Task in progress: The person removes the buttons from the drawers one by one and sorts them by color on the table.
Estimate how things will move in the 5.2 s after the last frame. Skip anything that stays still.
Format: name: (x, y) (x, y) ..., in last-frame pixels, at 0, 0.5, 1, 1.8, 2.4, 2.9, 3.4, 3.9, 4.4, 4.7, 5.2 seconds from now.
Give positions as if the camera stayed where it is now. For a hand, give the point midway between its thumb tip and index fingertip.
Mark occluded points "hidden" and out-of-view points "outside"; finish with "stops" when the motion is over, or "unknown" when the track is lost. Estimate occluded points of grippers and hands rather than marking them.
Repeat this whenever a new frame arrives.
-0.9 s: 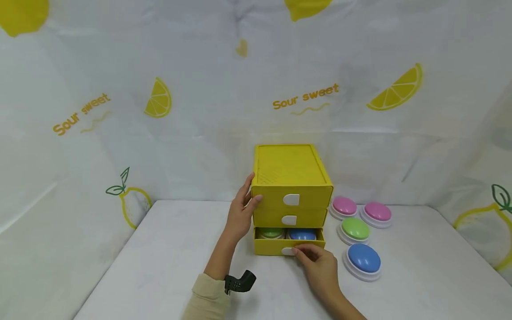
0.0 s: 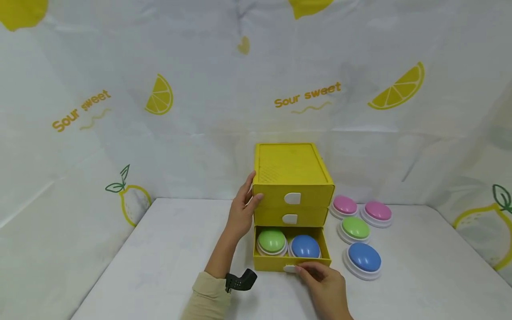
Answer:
blue button with white base: (305, 248) (305, 248) (305, 248) (304, 253) (303, 253) (305, 251) (308, 244) (339, 238) (386, 240) (397, 243) (402, 254)
right hand: (303, 268) (306, 270) (309, 241) (303, 247) (303, 248) (304, 247) (313, 236) (350, 225) (398, 224) (409, 227) (409, 237)

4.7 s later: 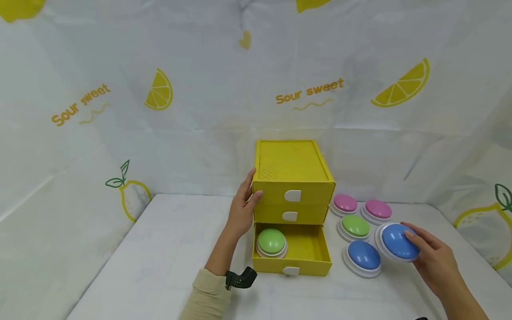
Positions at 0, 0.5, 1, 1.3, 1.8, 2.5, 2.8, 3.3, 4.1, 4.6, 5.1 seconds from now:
blue button with white base: (398, 243) (402, 253) (401, 259) stops
right hand: (409, 226) (409, 236) (408, 245) (408, 248) (409, 247) (387, 229) (358, 220) (311, 209) (287, 227) (279, 236) (277, 240)

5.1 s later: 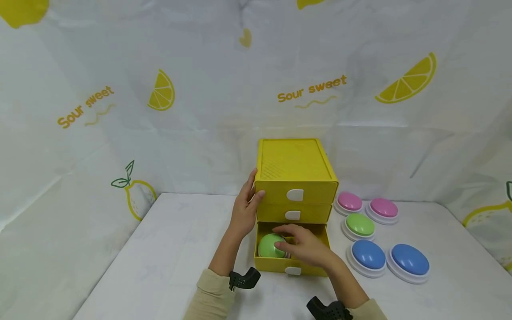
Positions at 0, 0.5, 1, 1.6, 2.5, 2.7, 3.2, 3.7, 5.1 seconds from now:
green button with white base: (274, 246) (271, 245) (272, 244) (274, 240) (340, 231) (356, 226) (399, 226) (401, 228) (396, 231)
right hand: (279, 240) (271, 242) (272, 244) (274, 237) (341, 220) (360, 215) (413, 213) (421, 218) (414, 224)

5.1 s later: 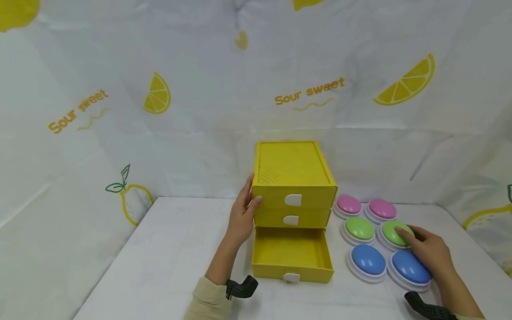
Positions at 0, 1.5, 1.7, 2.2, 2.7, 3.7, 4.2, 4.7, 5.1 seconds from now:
yellow drawer with white handle: (292, 258) (292, 258) (292, 258) (292, 258) (292, 257) (292, 252) (291, 247) (292, 243) (291, 240)
right hand: (414, 228) (362, 225) (329, 247) (301, 279) (299, 280) (300, 270) (299, 260) (301, 254) (300, 247)

